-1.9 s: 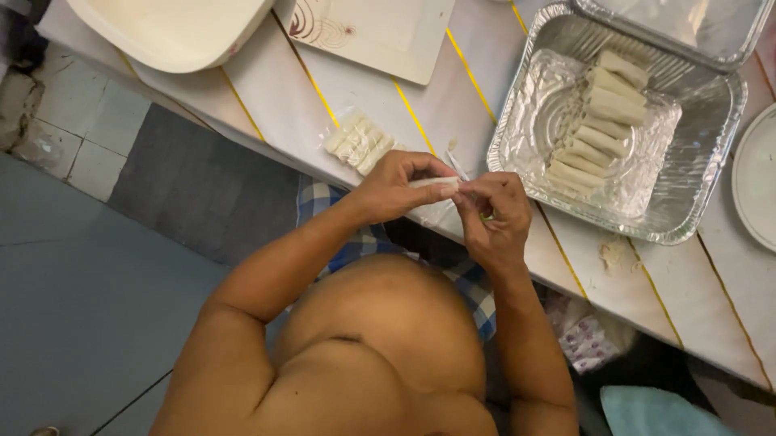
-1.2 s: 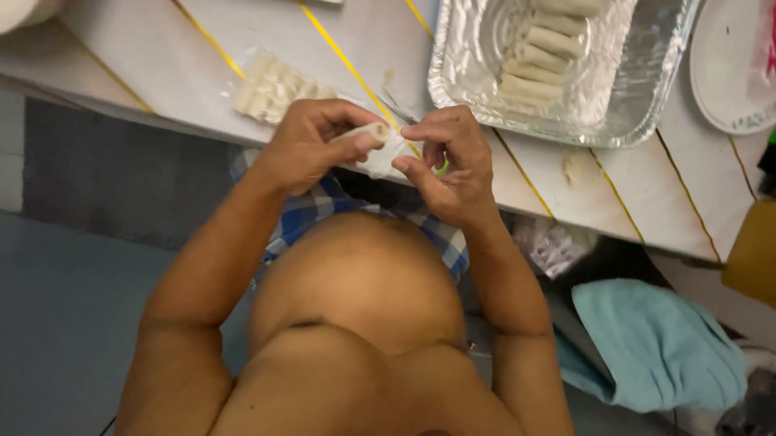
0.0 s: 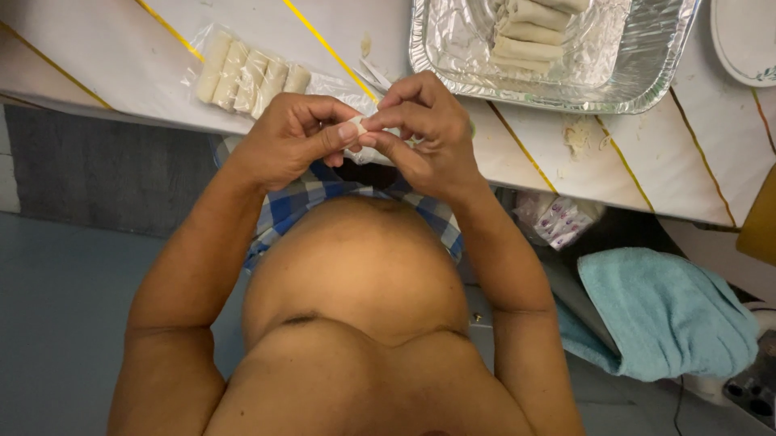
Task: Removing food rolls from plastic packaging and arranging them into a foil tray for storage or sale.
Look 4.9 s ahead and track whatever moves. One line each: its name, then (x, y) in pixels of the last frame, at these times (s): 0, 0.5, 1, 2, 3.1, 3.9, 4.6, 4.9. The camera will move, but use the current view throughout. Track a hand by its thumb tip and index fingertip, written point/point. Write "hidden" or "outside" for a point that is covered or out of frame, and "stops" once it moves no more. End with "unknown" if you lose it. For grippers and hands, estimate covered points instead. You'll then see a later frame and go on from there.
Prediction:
pale spring roll: (344, 130) (347, 126) (340, 125) (335, 124) (255, 64) (266, 71) stops
green-handled scissors: (383, 81) (383, 81) (383, 81) (383, 81) (383, 81) (383, 81) (383, 81) (437, 117)
left hand: (356, 128)/(367, 131) (354, 113)/(372, 119) (356, 128)/(363, 115) (363, 134)/(355, 112) (277, 58)/(255, 61) (277, 71)/(262, 56) (284, 85)/(255, 62) (280, 81)/(253, 64)
right hand: (361, 137)/(366, 125) (370, 131)/(374, 114) (366, 138)/(374, 117) (375, 129)/(372, 105) (347, 146)/(353, 128) (358, 147)/(361, 131) (432, 150)/(438, 144) (447, 150)/(448, 132)

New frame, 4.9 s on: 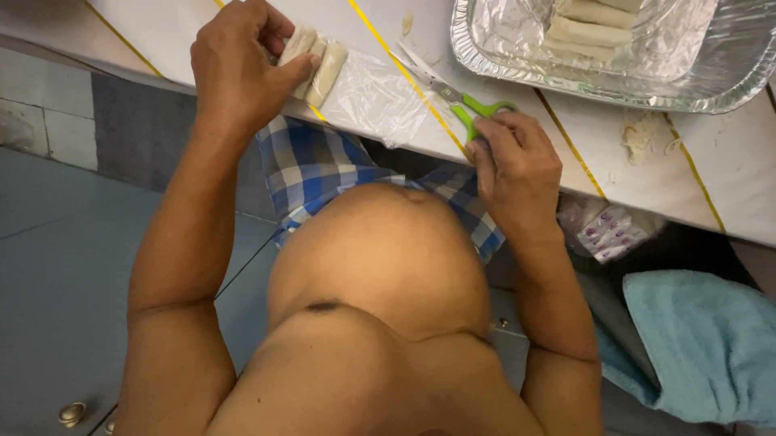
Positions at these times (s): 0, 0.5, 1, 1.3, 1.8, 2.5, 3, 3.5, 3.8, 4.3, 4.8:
pale spring roll: (296, 47) (296, 48) (289, 62) (300, 65) (328, 71) (342, 96) (340, 97) (343, 99) (345, 102) (362, 99) (367, 98)
green-handled scissors: (458, 101) (461, 103) (478, 110) (486, 130) (481, 146) (407, 148) (395, 149) (396, 148) (397, 149) (413, 157) (426, 155)
left hand: (310, 58)/(284, 39) (308, 57)/(285, 40) (305, 64)/(295, 43) (319, 64)/(298, 47) (352, 72)/(334, 46) (360, 90)/(350, 78) (361, 95)/(347, 78) (365, 94)/(352, 82) (368, 99)/(356, 84) (386, 109)/(379, 81) (388, 106)/(379, 79)
right hand: (476, 141)/(479, 121) (488, 140)/(494, 120) (503, 151)/(506, 110) (506, 176)/(511, 137) (476, 200)/(483, 156) (396, 209)/(401, 160) (385, 207)/(388, 166) (386, 205)/(389, 163) (389, 206)/(392, 165) (405, 206)/(403, 172) (416, 214)/(414, 171)

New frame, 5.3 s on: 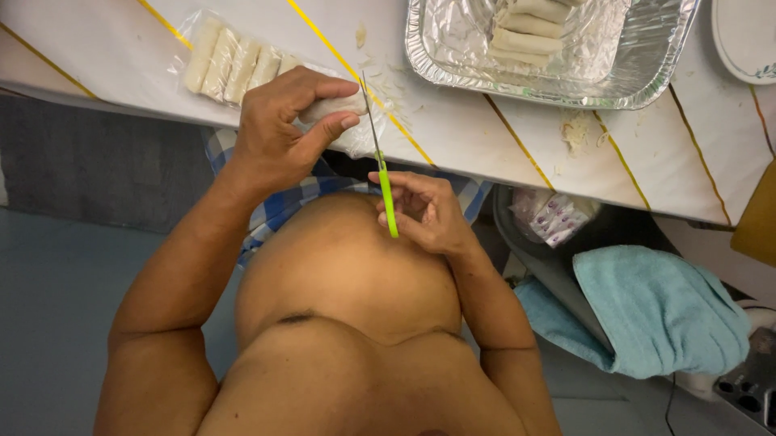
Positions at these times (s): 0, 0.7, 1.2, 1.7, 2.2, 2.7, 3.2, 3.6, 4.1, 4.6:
green-handled scissors: (381, 161) (380, 159) (379, 157) (387, 153) (377, 157) (377, 155) (392, 148) (390, 154) (380, 163) (379, 161)
right hand: (379, 217)/(372, 175) (378, 216)/(372, 174) (376, 212)/(372, 171) (383, 209)/(376, 167) (374, 211)/(370, 170) (375, 205)/(369, 174) (388, 200)/(384, 166) (384, 212)/(382, 171) (379, 217)/(372, 178) (376, 216)/(370, 177)

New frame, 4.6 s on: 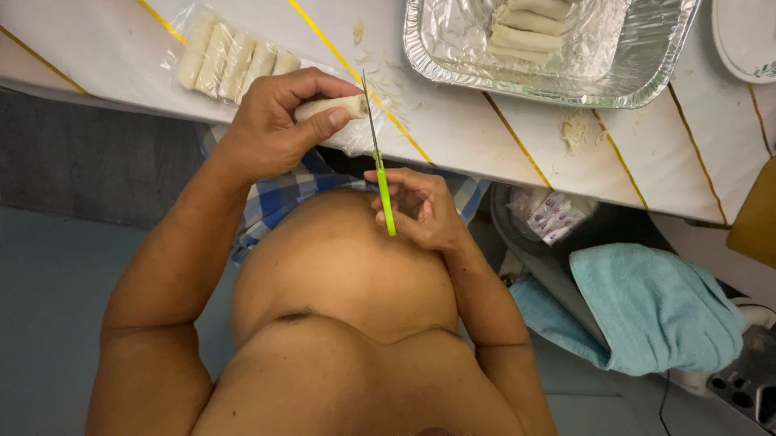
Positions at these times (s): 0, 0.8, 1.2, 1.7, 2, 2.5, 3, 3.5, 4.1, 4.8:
pale spring roll: (331, 108) (329, 113) (327, 112) (328, 104) (326, 89) (335, 98) (330, 93) (316, 89) (336, 133) (310, 132)
green-handled scissors: (378, 160) (376, 158) (388, 150) (400, 141) (419, 124) (454, 116) (450, 111) stops
left hand: (344, 113)/(356, 95) (343, 116)/(356, 101) (342, 112)/(355, 101) (340, 105)/(351, 93) (337, 83)/(342, 71) (342, 105)/(346, 76) (344, 91)/(343, 58) (315, 77)/(298, 61) (338, 135)/(328, 105) (330, 143)/(315, 113)
right hand: (375, 216)/(369, 176) (372, 213)/(365, 179) (382, 207)/(375, 169) (393, 193)/(396, 156) (431, 175)/(438, 139) (468, 157)/(476, 124) (458, 132)/(466, 110) (336, 168)/(362, 99) (343, 139)/(365, 92) (348, 149)/(364, 115)

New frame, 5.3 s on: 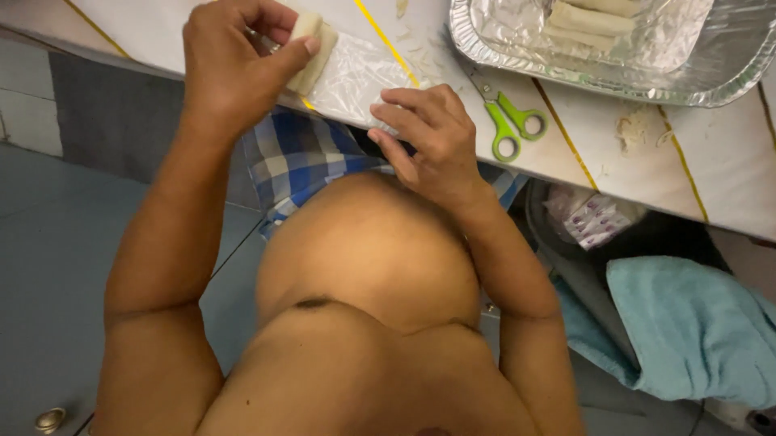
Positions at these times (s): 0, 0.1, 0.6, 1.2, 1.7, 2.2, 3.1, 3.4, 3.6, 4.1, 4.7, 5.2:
pale spring roll: (299, 42) (305, 43) (310, 34) (309, 45) (356, 79) (364, 101) (343, 100) (344, 99) (315, 80) (298, 62) (330, 56) (361, 66)
green-handled scissors: (493, 98) (493, 98) (493, 98) (493, 98) (493, 98) (493, 98) (501, 112) (505, 112) (501, 117) (497, 121) (477, 119) (433, 138)
left hand: (312, 36)/(299, 29) (320, 42)/(301, 29) (325, 39)/(304, 31) (324, 51)/(304, 30) (364, 78)/(356, 62) (377, 95)/(368, 91) (368, 107)/(357, 79) (355, 95)/(354, 66) (330, 78)/(323, 40) (315, 71)/(311, 26) (352, 68)/(341, 17) (387, 84)/(381, 45)
right hand: (373, 122)/(376, 111) (378, 122)/(383, 115) (387, 126)/(397, 120) (386, 130)/(399, 125) (399, 132)/(415, 89) (461, 149)/(474, 134) (523, 151)/(534, 138) (530, 163)/(537, 131) (526, 164)/(537, 133) (504, 169)/(517, 140) (457, 180)/(481, 135) (425, 207)/(431, 155)

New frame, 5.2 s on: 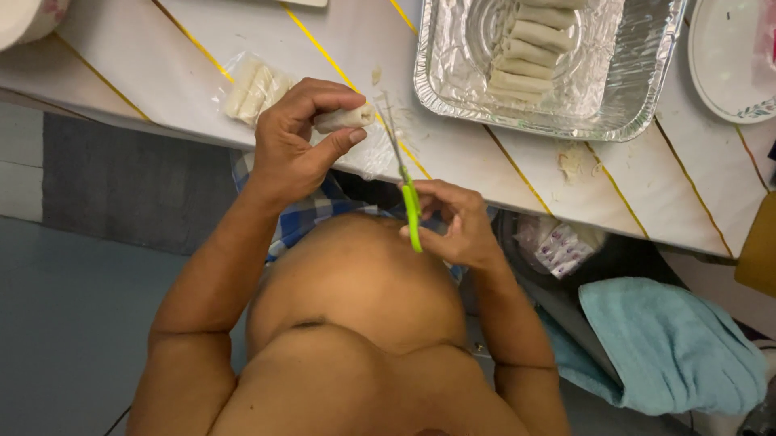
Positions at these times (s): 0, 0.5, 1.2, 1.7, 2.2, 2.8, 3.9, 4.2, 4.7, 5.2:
pale spring roll: (343, 117) (344, 124) (349, 125) (354, 124) (351, 125) (353, 131) (355, 127) (350, 125) (351, 130) (349, 134)
left hand: (363, 130)/(357, 102) (367, 136)/(358, 112) (364, 135)/(361, 109) (367, 128)/(369, 106) (367, 130)/(366, 107) (368, 134)/(370, 115) (375, 150)/(371, 106) (369, 132)/(367, 111) (371, 139)/(368, 115) (366, 142)/(367, 122)
right hand: (401, 230)/(403, 187) (387, 225)/(390, 184) (389, 222)/(389, 185) (396, 226)/(397, 187) (385, 225)/(383, 187) (384, 220)/(384, 182) (396, 219)/(395, 185) (395, 225)/(395, 189) (384, 230)/(388, 191) (383, 225)/(386, 189)

